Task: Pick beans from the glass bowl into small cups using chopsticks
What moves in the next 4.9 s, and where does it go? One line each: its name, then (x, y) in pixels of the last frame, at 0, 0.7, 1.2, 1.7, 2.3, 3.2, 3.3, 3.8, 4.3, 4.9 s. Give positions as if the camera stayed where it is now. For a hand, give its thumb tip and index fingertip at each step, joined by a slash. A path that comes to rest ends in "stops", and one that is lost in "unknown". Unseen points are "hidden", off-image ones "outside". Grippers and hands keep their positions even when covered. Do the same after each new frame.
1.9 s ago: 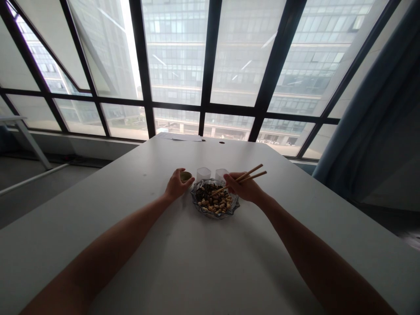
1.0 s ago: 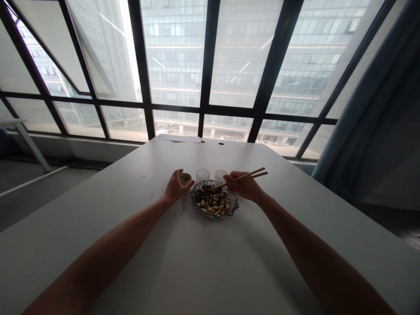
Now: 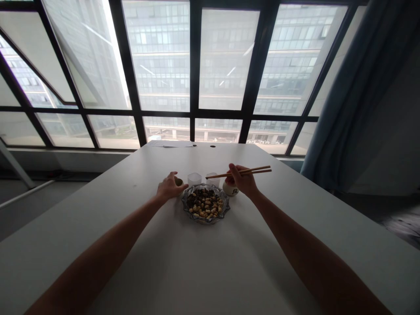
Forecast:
pair of wooden chopsticks: (239, 172) (236, 181) (228, 183) (230, 184) (231, 177) (249, 168) (253, 166) (263, 165) (265, 167) (275, 165)
small translucent plastic cup: (194, 179) (200, 172) (200, 172) (195, 178) stops
left hand: (187, 184)/(179, 173) (199, 181)/(202, 163) (201, 179)/(202, 163) (198, 180)/(193, 170) (184, 186)/(176, 176) (182, 187)/(172, 174) (184, 185)/(174, 173) (217, 183)/(215, 167) (214, 182)/(212, 167) (232, 193)/(229, 174)
right hand: (229, 164)/(228, 174) (225, 172)/(225, 180) (217, 177)/(218, 184) (214, 180)/(220, 190) (221, 169)/(221, 181) (242, 155)/(237, 169) (247, 153)/(241, 167) (256, 153)/(250, 166) (259, 154)/(252, 167) (270, 153)/(261, 165)

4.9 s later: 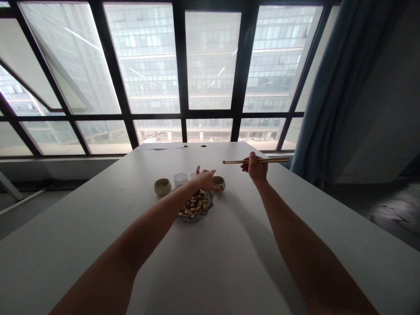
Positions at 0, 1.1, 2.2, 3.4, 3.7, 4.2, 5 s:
pair of wooden chopsticks: (256, 161) (251, 162) (219, 172) (218, 174) (220, 171) (220, 173) (218, 174)
left hand: (219, 191)/(216, 172) (208, 183)/(202, 169) (192, 186)/(193, 180) (165, 185)/(162, 176) (168, 187)/(163, 178) (169, 188)/(164, 178) (169, 193)/(163, 177)
right hand: (250, 150)/(244, 162) (245, 150)/(240, 163) (204, 173)/(211, 184) stops

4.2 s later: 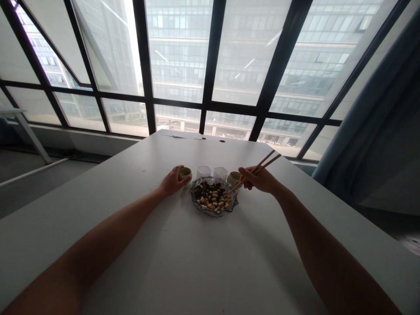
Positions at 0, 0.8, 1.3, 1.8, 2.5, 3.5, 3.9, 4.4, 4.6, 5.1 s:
pair of wooden chopsticks: (253, 172) (250, 173) (250, 173) (254, 169) (246, 171) (241, 173) (248, 170) (255, 167) (256, 167) (255, 171)
small translucent plastic cup: (203, 171) (203, 171) (203, 171) (203, 171) (203, 171) (203, 171) (203, 171) (203, 171) (207, 171) (211, 165)
left hand: (189, 177)/(184, 167) (189, 182)/(183, 165) (189, 183)/(186, 167) (188, 184)/(188, 168) (189, 185)/(187, 168) (188, 183)/(184, 167) (187, 179)/(181, 166) (205, 174)/(199, 160) (210, 176)/(206, 162) (208, 173)/(212, 155)
right hand: (238, 169)/(242, 183) (237, 167)/(241, 181) (235, 170)/(239, 183) (244, 160)/(242, 173) (234, 164)/(232, 176) (232, 163)/(228, 175) (238, 160)/(233, 170) (246, 158)/(240, 168) (248, 157)/(241, 167) (246, 160)/(239, 169)

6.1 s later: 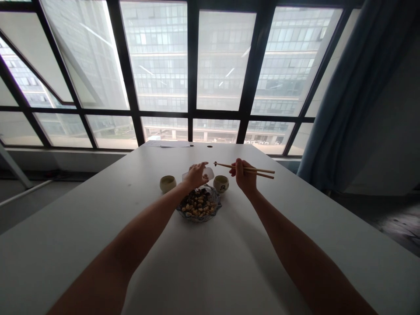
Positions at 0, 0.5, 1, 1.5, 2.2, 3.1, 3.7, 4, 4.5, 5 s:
pair of wooden chopsticks: (245, 169) (248, 169) (261, 166) (255, 168) (254, 168) (255, 164) (219, 180) (222, 178) (221, 178) (228, 173)
left hand: (207, 179)/(208, 165) (210, 179)/(205, 167) (225, 191)/(224, 171) (221, 191)/(230, 177) (222, 185)/(230, 177) (224, 190)/(220, 178) (179, 193)/(184, 190) (177, 193)/(182, 191) (177, 191)/(181, 192) (171, 187)/(165, 174)
right hand: (237, 159)/(232, 167) (241, 157)/(236, 165) (252, 154)/(248, 167) (243, 160)/(243, 173) (242, 160)/(242, 173) (249, 152)/(244, 167) (209, 173)/(211, 186) (210, 172)/(213, 185) (209, 173)/(214, 187) (219, 165)/(221, 179)

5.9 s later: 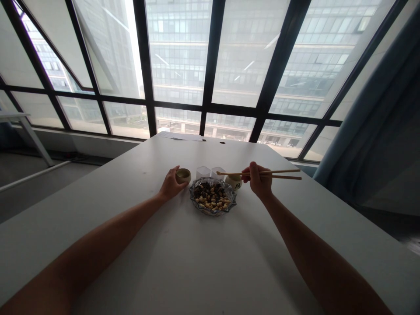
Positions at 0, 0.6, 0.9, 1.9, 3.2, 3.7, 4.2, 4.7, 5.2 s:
pair of wooden chopsticks: (259, 174) (263, 172) (263, 172) (265, 172) (251, 177) (243, 174) (246, 174) (256, 170) (257, 169)
left hand: (186, 182)/(180, 166) (209, 175)/(203, 163) (206, 174)/(205, 160) (220, 175)/(221, 162) (217, 177)/(217, 172) (198, 189)/(207, 185) (194, 183)/(199, 177) (188, 178)/(180, 167) (187, 184)/(182, 168)
right hand: (252, 162)/(243, 174) (257, 160)/(248, 172) (256, 161)/(248, 172) (259, 160)/(251, 171) (236, 168)/(240, 184) (231, 168)/(231, 182) (233, 170)/(237, 181) (250, 164)/(250, 170) (246, 159)/(241, 170)

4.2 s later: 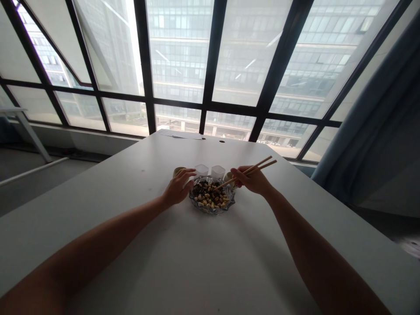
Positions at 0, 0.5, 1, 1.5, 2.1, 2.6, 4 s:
pair of wooden chopsticks: (244, 173) (255, 170) (255, 168) (221, 164) (233, 178) (234, 178) (247, 170)
left hand: (192, 181)/(197, 176) (187, 177)/(178, 165) (185, 182)/(180, 166) (187, 182)/(182, 166) (189, 182)/(181, 166) (188, 180)/(180, 166) (206, 174)/(198, 160)
right hand: (231, 169)/(235, 180) (249, 163)/(249, 169) (244, 158)/(239, 169) (208, 156)/(207, 168) (218, 172)/(220, 183) (220, 171)/(220, 183) (242, 159)/(237, 170)

